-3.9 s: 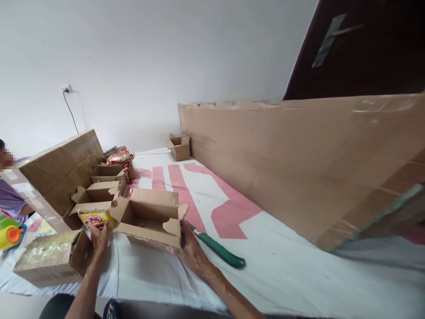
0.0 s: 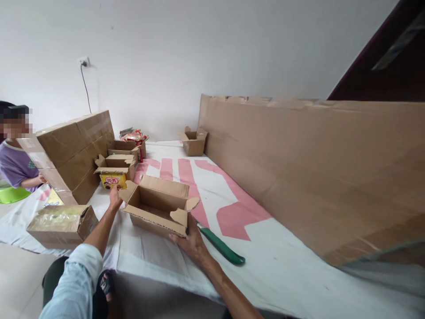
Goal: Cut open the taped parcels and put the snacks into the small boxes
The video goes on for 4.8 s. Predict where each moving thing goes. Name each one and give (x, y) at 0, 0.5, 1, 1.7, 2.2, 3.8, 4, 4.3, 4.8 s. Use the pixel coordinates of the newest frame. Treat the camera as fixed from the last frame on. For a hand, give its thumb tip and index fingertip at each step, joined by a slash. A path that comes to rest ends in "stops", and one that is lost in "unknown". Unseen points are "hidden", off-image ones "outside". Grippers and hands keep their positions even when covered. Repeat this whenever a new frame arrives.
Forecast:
empty open cardboard box: (158, 207) (159, 207) (158, 208) (158, 209) (158, 208) (136, 195) (123, 191) (109, 186) (104, 188)
taped cardboard parcel: (63, 226) (63, 226) (64, 228) (63, 230) (71, 237) (73, 235) (72, 234) (72, 234) (101, 235)
right hand: (171, 232)/(181, 207) (170, 233)/(180, 209) (170, 233)/(178, 211) (169, 234)/(178, 211) (170, 233)/(179, 210) (151, 222)/(163, 198) unknown

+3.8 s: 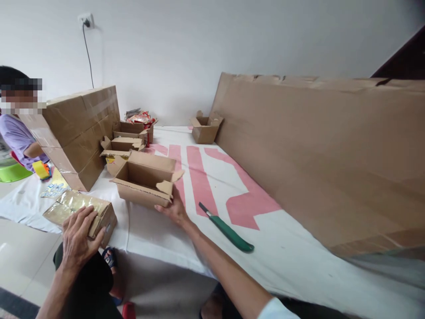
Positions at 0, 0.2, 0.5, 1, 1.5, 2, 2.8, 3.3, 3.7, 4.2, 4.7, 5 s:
empty open cardboard box: (146, 180) (131, 175) (115, 169) stops
taped cardboard parcel: (81, 218) (80, 217) (81, 217) (110, 218) (149, 219) (155, 216) (155, 214) (157, 219) stops
green utility knife: (227, 229) (227, 229) (227, 229) (227, 229) (227, 229) (227, 229) (221, 220) (234, 212) (179, 211) (158, 201) (150, 197) (147, 194)
left hand: (101, 224)/(99, 214) (100, 223)/(99, 213) (98, 225)/(91, 209) (84, 214)/(84, 210) (118, 211)/(121, 207) (127, 209)/(127, 205) (133, 205)/(133, 201) (134, 212)/(136, 203) (132, 217)/(136, 204) (132, 218)/(137, 203) (131, 218)/(137, 202) (132, 213)/(136, 201)

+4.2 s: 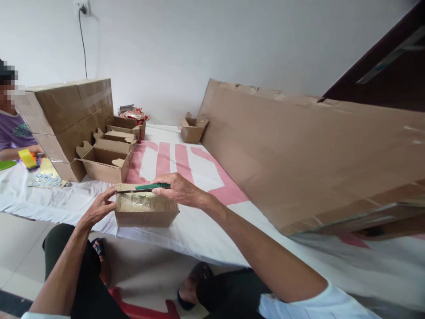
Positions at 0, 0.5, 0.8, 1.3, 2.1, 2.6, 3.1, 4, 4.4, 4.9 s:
green utility knife: (149, 187) (142, 183) (139, 180) (136, 183) (150, 183) (155, 182) (156, 187) (163, 183) (151, 184) (186, 185)
right hand: (154, 190)/(148, 192) (145, 185)/(146, 190) (141, 181)/(150, 186) (139, 183)/(149, 188) (149, 182)/(162, 185) (156, 183)/(166, 187) (162, 186)/(170, 190) (169, 183)/(167, 188) (155, 184)/(159, 189) (187, 184)/(189, 188)

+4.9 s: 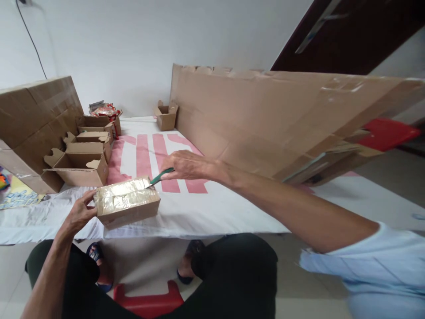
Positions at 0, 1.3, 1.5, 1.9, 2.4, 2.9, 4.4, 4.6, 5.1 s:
taped cardboard parcel: (127, 203) (130, 208) stops
green utility knife: (159, 177) (191, 202) stops
green and white drink carton: hidden (130, 210) (130, 210) (130, 210) (130, 210) (130, 213) (121, 158) (121, 156) (119, 159)
left hand: (106, 209)/(106, 196) (112, 223)/(103, 186) (114, 225)/(105, 186) (113, 221)/(105, 185) (117, 233)/(108, 191) (118, 229)/(108, 189) (125, 173)/(121, 153) (126, 170)/(124, 153) (124, 173)/(123, 157)
right hand: (160, 177)/(163, 180) (154, 211)/(153, 191) (153, 218)/(156, 193) (152, 214)/(151, 194) (143, 209)/(145, 215) (148, 206)/(144, 204) (123, 168)/(118, 166) stops

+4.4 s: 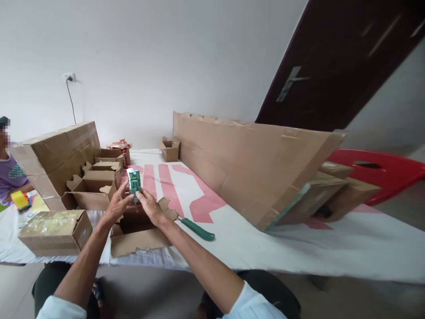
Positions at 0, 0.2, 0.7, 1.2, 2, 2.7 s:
green and white drink carton: (134, 183) (134, 181) (132, 184) (134, 175) (135, 177) (100, 197)
left hand: (136, 196)/(133, 180) (137, 194)/(135, 180) (135, 197)/(134, 183) (136, 189)/(135, 173) (139, 191)/(136, 173) (108, 203)/(100, 198)
right hand: (134, 191)/(131, 190) (133, 190)/(130, 187) (133, 192)/(129, 188) (135, 185)/(130, 180) (137, 194)/(133, 181) (179, 201)/(174, 199)

